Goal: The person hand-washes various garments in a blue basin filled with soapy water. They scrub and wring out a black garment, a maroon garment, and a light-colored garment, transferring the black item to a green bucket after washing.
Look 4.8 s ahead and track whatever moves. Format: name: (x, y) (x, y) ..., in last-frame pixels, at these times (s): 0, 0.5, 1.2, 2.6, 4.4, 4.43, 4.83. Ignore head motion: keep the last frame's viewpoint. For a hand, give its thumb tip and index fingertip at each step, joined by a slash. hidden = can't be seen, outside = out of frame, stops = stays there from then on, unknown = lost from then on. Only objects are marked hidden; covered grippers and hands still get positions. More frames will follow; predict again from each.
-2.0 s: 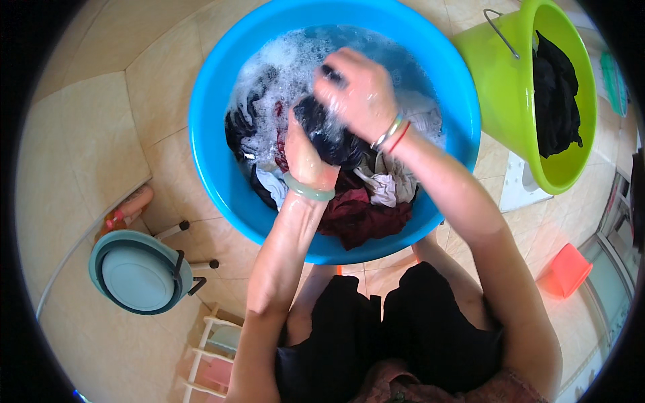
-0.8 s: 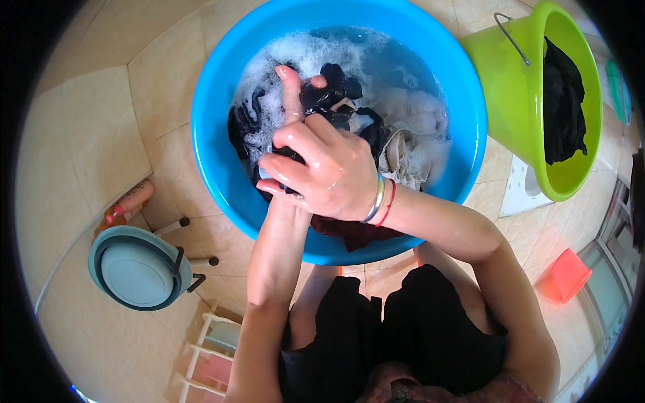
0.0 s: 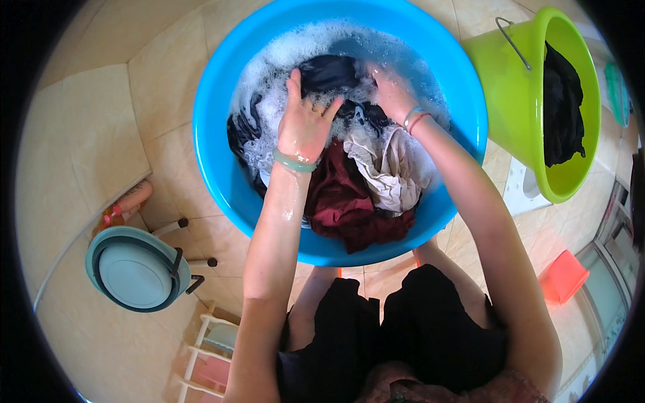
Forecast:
black garment: (331, 75) (306, 114) (334, 102) (333, 112) (386, 145) (388, 145) (386, 121)
left hand: (287, 81)/(298, 72) (284, 70)/(328, 76) (291, 81)/(307, 71) (293, 83)/(312, 88) (377, 135)/(330, 80) (373, 133)/(332, 80) (353, 102)/(354, 86)
right hand: (367, 89)/(368, 64) (289, 209)/(289, 192) (351, 60)/(361, 58) (337, 64)/(345, 62) (395, 125)/(391, 102) (395, 123)/(398, 99) (436, 92)/(420, 81)

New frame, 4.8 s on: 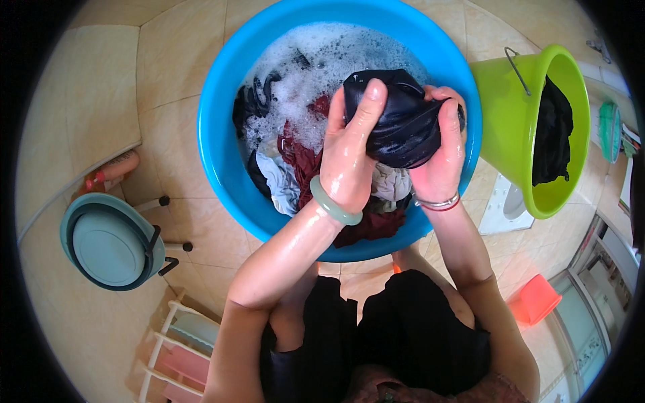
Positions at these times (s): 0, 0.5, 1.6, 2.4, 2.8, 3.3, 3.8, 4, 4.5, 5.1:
black garment: (399, 119) (409, 145) (374, 203) (365, 158) (449, 171) (581, 146) (551, 121) stops
cream and light blue garment: (278, 179) (278, 179) (278, 179) (278, 179) (278, 179) (278, 179) (278, 179) (278, 179) (284, 192) (287, 184)
maroon garment: (363, 224) (363, 224) (363, 224) (363, 224) (363, 224) (363, 224) (363, 224) (363, 224) (338, 201) (347, 192)
left hand: (380, 93)/(377, 82) (426, 191)/(433, 187) (389, 238)/(388, 230) (320, 128)/(341, 124) (370, 106)/(413, 123) (593, 118)/(562, 95) (561, 118)/(541, 110) (507, 90)/(497, 80) (280, 168)/(273, 154) (254, 174)/(244, 179)
right hand: (450, 100)/(436, 89) (420, 108)/(394, 99) (341, 135)/(362, 178) (406, 148)/(394, 129) (510, 158)/(488, 128) (591, 176)/(608, 145) (511, 125)/(513, 106) (542, 136)/(546, 118) (334, 179)/(336, 163) (370, 164)/(388, 162)

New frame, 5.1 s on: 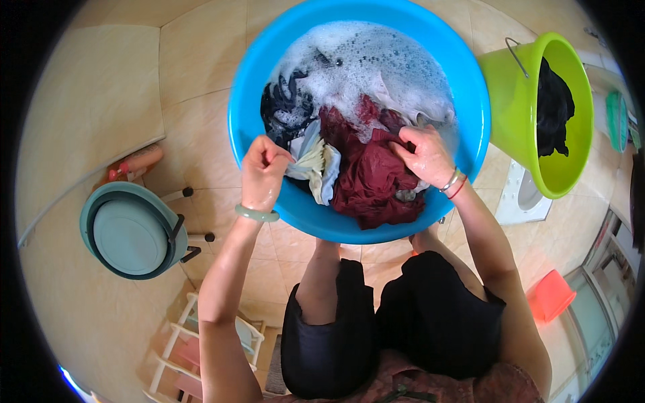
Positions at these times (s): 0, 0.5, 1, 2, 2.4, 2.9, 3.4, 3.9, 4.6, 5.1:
cream and light blue garment: (314, 163) (327, 192) (467, 83) (322, 70) (348, 67) (369, 89) (364, 93) (367, 91) (354, 72) (362, 88)
maroon garment: (369, 176) (383, 195) (364, 177) stops
left hand: (282, 157)/(273, 161) (147, 252)/(140, 232) (80, 100)/(78, 119) (357, 93)/(355, 75) (390, 93)/(393, 76) (342, 70)/(373, 69) (360, 91)/(374, 89) (362, 92)/(377, 87) (359, 59)/(376, 63) (359, 87)/(379, 83)
right hand: (390, 150)/(406, 147) (357, 160)/(351, 123) (513, 112)/(495, 50) (385, 101)/(383, 93) (406, 62)/(406, 61) (335, 174)/(336, 153) (377, 74)/(381, 80) (378, 75)/(384, 81) (365, 107)/(370, 94) (382, 72)/(387, 74)

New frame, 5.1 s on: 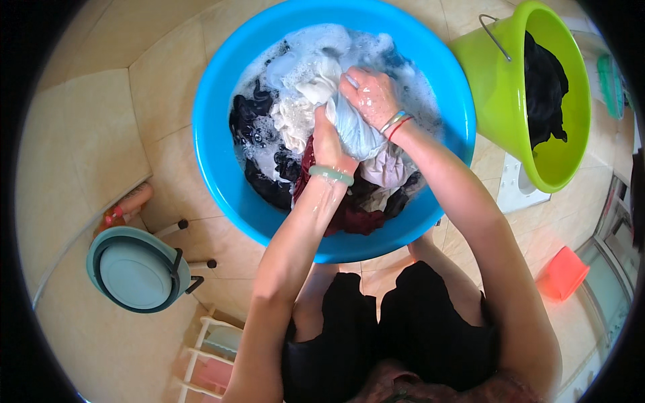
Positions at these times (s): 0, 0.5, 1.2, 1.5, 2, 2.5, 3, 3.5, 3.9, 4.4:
cream and light blue garment: (322, 103) (315, 103) (325, 103) (328, 90) (320, 94) (327, 105) (333, 117) (334, 99) (328, 96) (284, 100)
left hand: (321, 101)/(342, 91) (317, 113)/(337, 107) (320, 95)/(335, 89) (326, 77)/(335, 72) (309, 105)/(337, 96) (321, 108)/(342, 99) (366, 167)/(364, 172) (287, 162)/(284, 151) (311, 126)/(313, 100) (341, 106)/(338, 81)
right hand: (341, 80)/(348, 81) (326, 107)/(335, 105) (367, 67)/(372, 71) (377, 88)/(381, 78) (302, 137)/(316, 138) (318, 167)/(326, 157) (348, 77)/(364, 53) (433, 63)/(426, 71) (376, 88)/(387, 58) (356, 78)/(363, 70)

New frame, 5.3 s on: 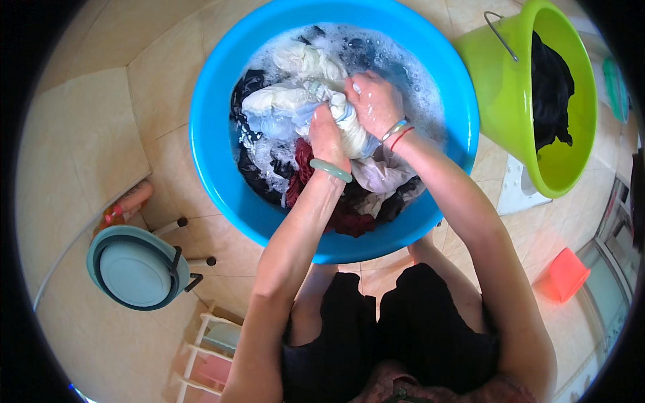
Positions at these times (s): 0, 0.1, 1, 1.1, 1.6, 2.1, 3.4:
cream and light blue garment: (310, 101) (303, 98) (286, 98) (321, 99) (311, 102) (314, 108) (323, 87)
left hand: (324, 103)/(337, 98) (326, 105)/(340, 101) (309, 81)/(336, 77) (310, 82)/(340, 82) (311, 106)/(331, 96) (320, 113)/(332, 108) (343, 109)/(349, 78)
right hand: (345, 89)/(354, 90) (334, 115)/(343, 113) (338, 115)/(337, 108) (316, 172)/(319, 162) (335, 92)/(343, 98) (350, 98)/(354, 94) (364, 90)/(369, 65)

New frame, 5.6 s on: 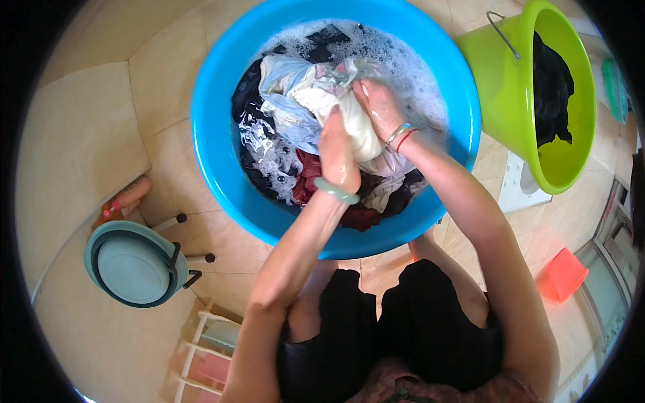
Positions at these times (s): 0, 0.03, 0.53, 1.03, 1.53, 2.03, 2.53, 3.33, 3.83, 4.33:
cream and light blue garment: (321, 101) (319, 99) (306, 94) (318, 94) (337, 114) (322, 127) (355, 111) (349, 123) (363, 149) (359, 146)
left hand: (330, 107)/(344, 98) (329, 106)/(345, 98) (313, 107)/(330, 109) (325, 115)/(341, 106) (325, 123)/(313, 107) (216, 112)/(227, 89) (297, 61)/(290, 49) (308, 81)/(321, 70) (327, 95)/(341, 99) (325, 99)/(335, 103)
right hand: (349, 87)/(355, 89) (351, 85)/(357, 87) (322, 126)/(335, 124) (332, 132)/(344, 133) (369, 193)/(384, 189) (363, 106)/(354, 82) (403, 71)/(400, 48) (290, 178)/(285, 166) (330, 100)/(340, 99) (332, 88)/(342, 88)

